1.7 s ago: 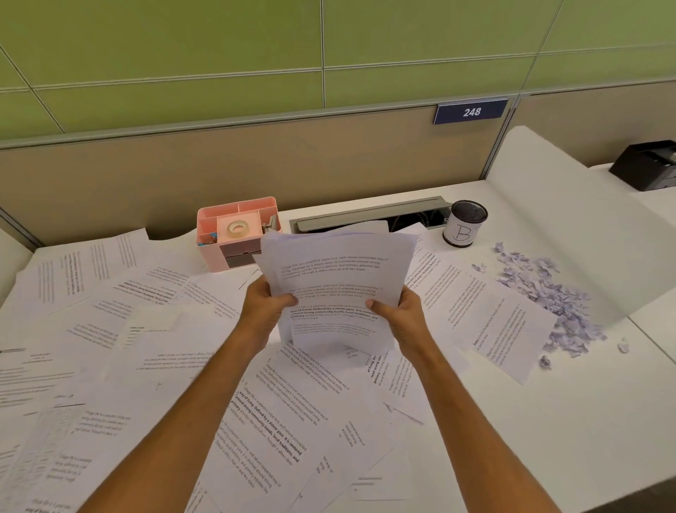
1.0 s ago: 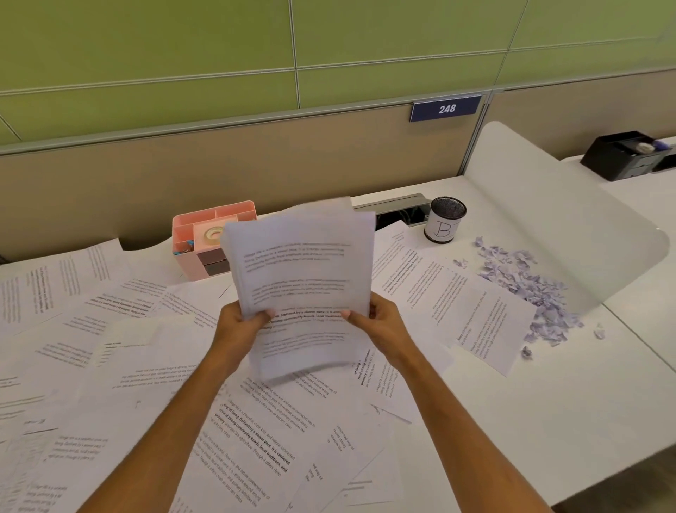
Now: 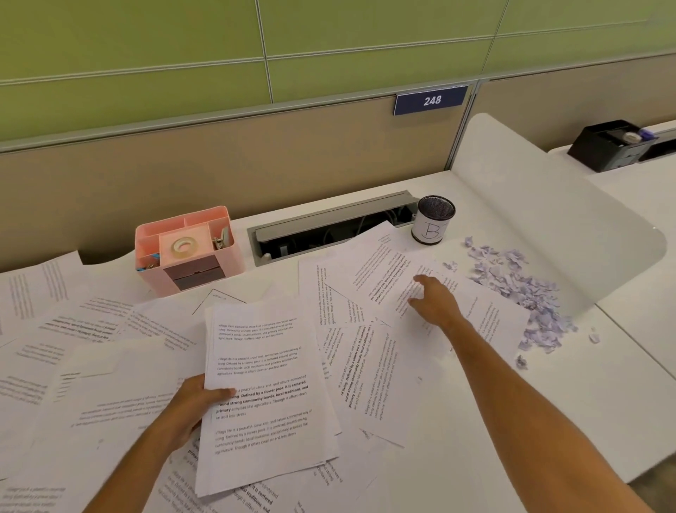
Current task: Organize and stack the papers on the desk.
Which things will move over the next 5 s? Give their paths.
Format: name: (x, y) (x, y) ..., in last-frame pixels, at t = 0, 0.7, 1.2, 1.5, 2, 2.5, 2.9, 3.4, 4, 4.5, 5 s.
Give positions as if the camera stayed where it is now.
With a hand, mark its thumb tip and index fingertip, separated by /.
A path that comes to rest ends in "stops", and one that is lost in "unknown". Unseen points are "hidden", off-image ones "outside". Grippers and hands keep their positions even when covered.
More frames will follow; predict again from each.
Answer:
stack of printed papers: (264, 391) (266, 389) (269, 393) (270, 392) (271, 391) (251, 421) (258, 429) (269, 423) (259, 425) (251, 437) (253, 423)
bunch of printed sheets: (412, 291) (402, 277) (406, 282) (400, 280) (380, 261) (327, 387) (333, 384) (358, 292) (287, 352) (280, 361) (299, 343)
left hand: (239, 393)/(240, 377) (233, 373)/(234, 368) (236, 382)/(236, 369) (236, 388)/(234, 372) (233, 378)/(233, 369) (211, 356)/(226, 365) (229, 374)/(229, 372) (230, 372)/(227, 371) (210, 350)/(214, 378) (236, 360)/(233, 366) (241, 376)/(240, 371)
right hand: (411, 298)/(417, 275) (396, 278)/(422, 249) (407, 274)/(415, 262) (408, 256)/(413, 250) (381, 214)/(375, 204) (341, 326)/(346, 316) (346, 334)/(347, 328) (375, 242)/(367, 238) (303, 303)/(306, 299) (301, 312)/(301, 308) (341, 291)/(345, 286)

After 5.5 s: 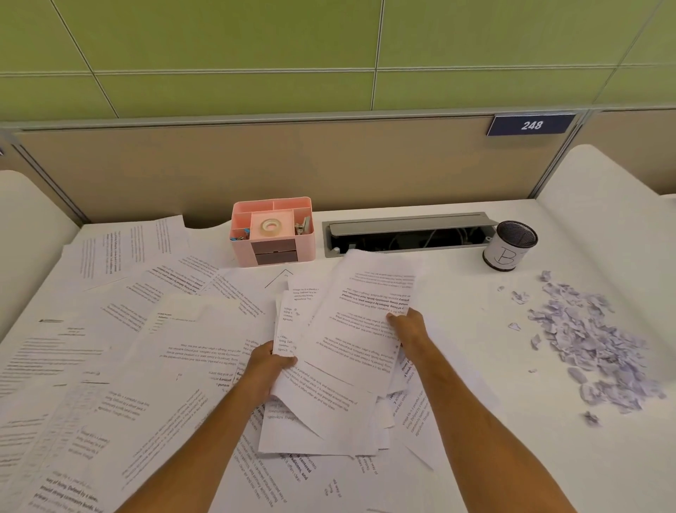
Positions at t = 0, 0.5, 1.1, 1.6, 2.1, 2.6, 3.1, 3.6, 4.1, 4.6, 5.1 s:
stack of printed papers: (312, 402) (333, 380) (330, 284) (318, 293) (319, 307) (320, 315) (322, 325) (351, 327) (350, 325) (297, 352) (296, 366)
bunch of printed sheets with a cream page: (118, 402) (118, 402) (118, 402) (118, 402) (118, 402) (118, 402) (118, 402) (118, 402) (118, 402) (123, 422) (115, 424)
left hand: (296, 363)/(296, 349) (298, 343)/(302, 349) (289, 287)/(293, 274) (284, 287)/(275, 265) (287, 317)/(278, 299) (283, 344)/(284, 320) (288, 357)/(286, 333) (217, 396)/(182, 379) (104, 445)/(37, 449) (71, 457)/outside (57, 461)/outside
right hand: (388, 318)/(389, 310) (381, 316)/(379, 317) (376, 279)/(375, 262) (362, 286)/(360, 268) (355, 307)/(356, 285) (352, 328)/(353, 306) (358, 341)/(353, 328) (383, 335)/(379, 330) (376, 342)/(375, 331) (308, 373)/(324, 346) (314, 379)/(323, 363)

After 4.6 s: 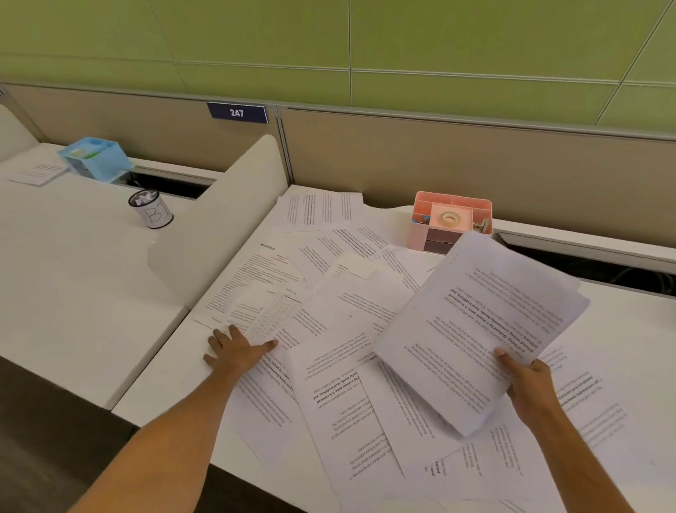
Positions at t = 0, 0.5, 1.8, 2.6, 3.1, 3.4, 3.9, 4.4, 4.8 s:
stack of printed papers: (477, 330) (454, 347) (442, 349) (437, 352) (418, 325) (432, 273) (431, 278) (429, 284) (397, 290)
bunch of printed sheets with a cream page: (285, 338) (278, 338) (322, 241) (418, 332) (418, 329) hidden hidden hidden hidden
left hand: (278, 342)/(227, 326) (267, 341)/(230, 326) (308, 245)/(308, 227) (398, 309)/(393, 297) (395, 299)/(389, 284) (393, 263)/(390, 244) (394, 273)/(394, 255) (397, 288)/(395, 277) (370, 289)/(369, 278)
right hand: (496, 349)/(498, 336) (473, 363)/(480, 354) (470, 359)/(471, 351) (461, 350)/(457, 342) (495, 300)/(464, 300) (466, 293)/(467, 278) (449, 296)/(457, 279) (448, 309)/(454, 294) (483, 334)/(492, 326)

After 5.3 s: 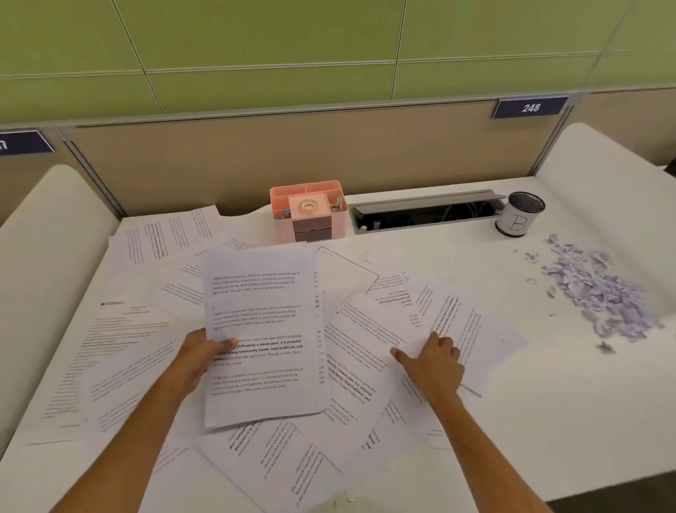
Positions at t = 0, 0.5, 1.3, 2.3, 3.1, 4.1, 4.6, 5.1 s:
stack of printed papers: (264, 336) (285, 346) (296, 345) (270, 359) (293, 353) (294, 305) (309, 303) (318, 300)
small bunch of printed sheets: (359, 370) (369, 358) (389, 313) (315, 309) (287, 339) hidden hidden hidden
printed sheet with bold lines: (127, 397) (127, 397) (127, 397) (127, 397) (127, 397) (127, 397) (127, 397) (156, 420)
left hand: (239, 344)/(237, 330) (259, 349)/(254, 334) (268, 349)/(265, 334) (254, 325)/(264, 331) (268, 342)/(266, 339) (277, 321)/(266, 301) (248, 331)/(241, 312) (126, 402)/(86, 387)
right hand: (391, 349)/(434, 338) (384, 356)/(422, 343) (432, 271)/(424, 272) (376, 267)/(372, 265) (337, 347)/(329, 353) (327, 312)/(333, 290) (342, 304)/(340, 306) (346, 297)/(344, 297)

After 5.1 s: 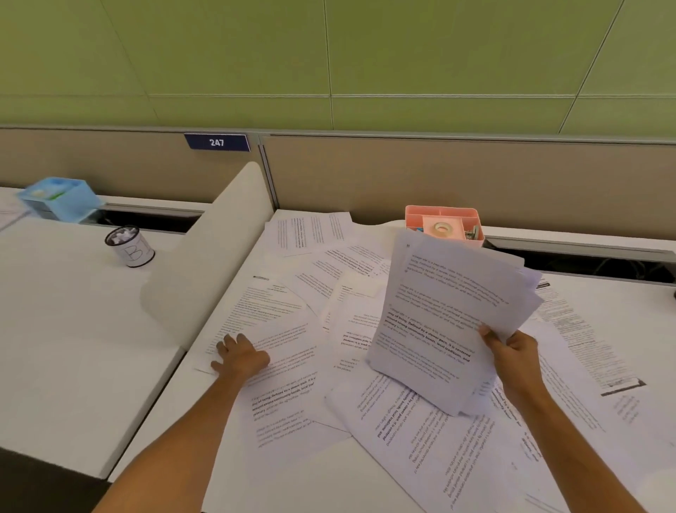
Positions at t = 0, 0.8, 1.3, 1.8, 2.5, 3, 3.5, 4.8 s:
stack of printed papers: (449, 320) (428, 307) (428, 314) (425, 314) (424, 315) (416, 322) (414, 324) (388, 315)
printed sheet with bold lines: (283, 381) (273, 376) (265, 379) (268, 357) (270, 337) (259, 341) (289, 271) (398, 313)
printed letterhead sheet: (254, 312) (254, 312) (254, 312) (254, 312) (254, 312) (247, 271) hidden hidden
left hand: (261, 357)/(236, 335) (244, 348)/(224, 348) (248, 352)/(223, 351) (251, 321)/(246, 323) (264, 327)/(227, 325) (241, 333)/(229, 326) (283, 273)/(282, 255) (353, 312)/(342, 299)
right hand: (481, 327)/(479, 325) (455, 303)/(456, 308) (456, 308)/(458, 309) (457, 313)/(453, 311) (450, 305)/(451, 311) (445, 317)/(444, 315) (444, 317)/(443, 315) (433, 306)/(415, 306)

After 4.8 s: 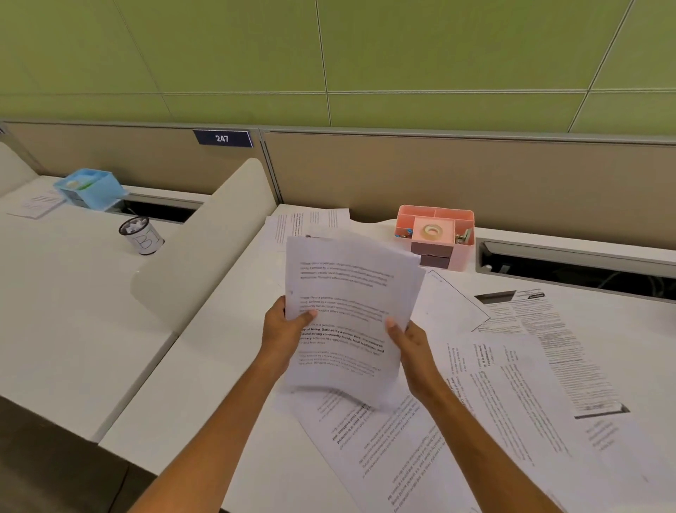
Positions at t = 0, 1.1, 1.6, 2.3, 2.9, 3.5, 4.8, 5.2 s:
stack of printed papers: (346, 319) (386, 296) (392, 307) (399, 307) (402, 311) (404, 325) (354, 329) (368, 305)
printed sheet with bold lines: (306, 224) (306, 224) (306, 224) (317, 237) (330, 270) (330, 272) (354, 312) (368, 306)
left hand: (315, 314)/(308, 300) (288, 268)/(281, 257) (272, 257)/(270, 244) (301, 262)/(298, 264) (312, 258)/(297, 250) (305, 268)/(302, 260) (324, 308)/(331, 298) (342, 301)/(337, 268)
right hand: (387, 314)/(373, 312) (394, 299)/(409, 302) (407, 314)/(410, 311) (415, 317)/(417, 311) (419, 320)/(420, 315) (422, 329)/(426, 328) (373, 341)/(371, 344) (387, 306)/(393, 303)

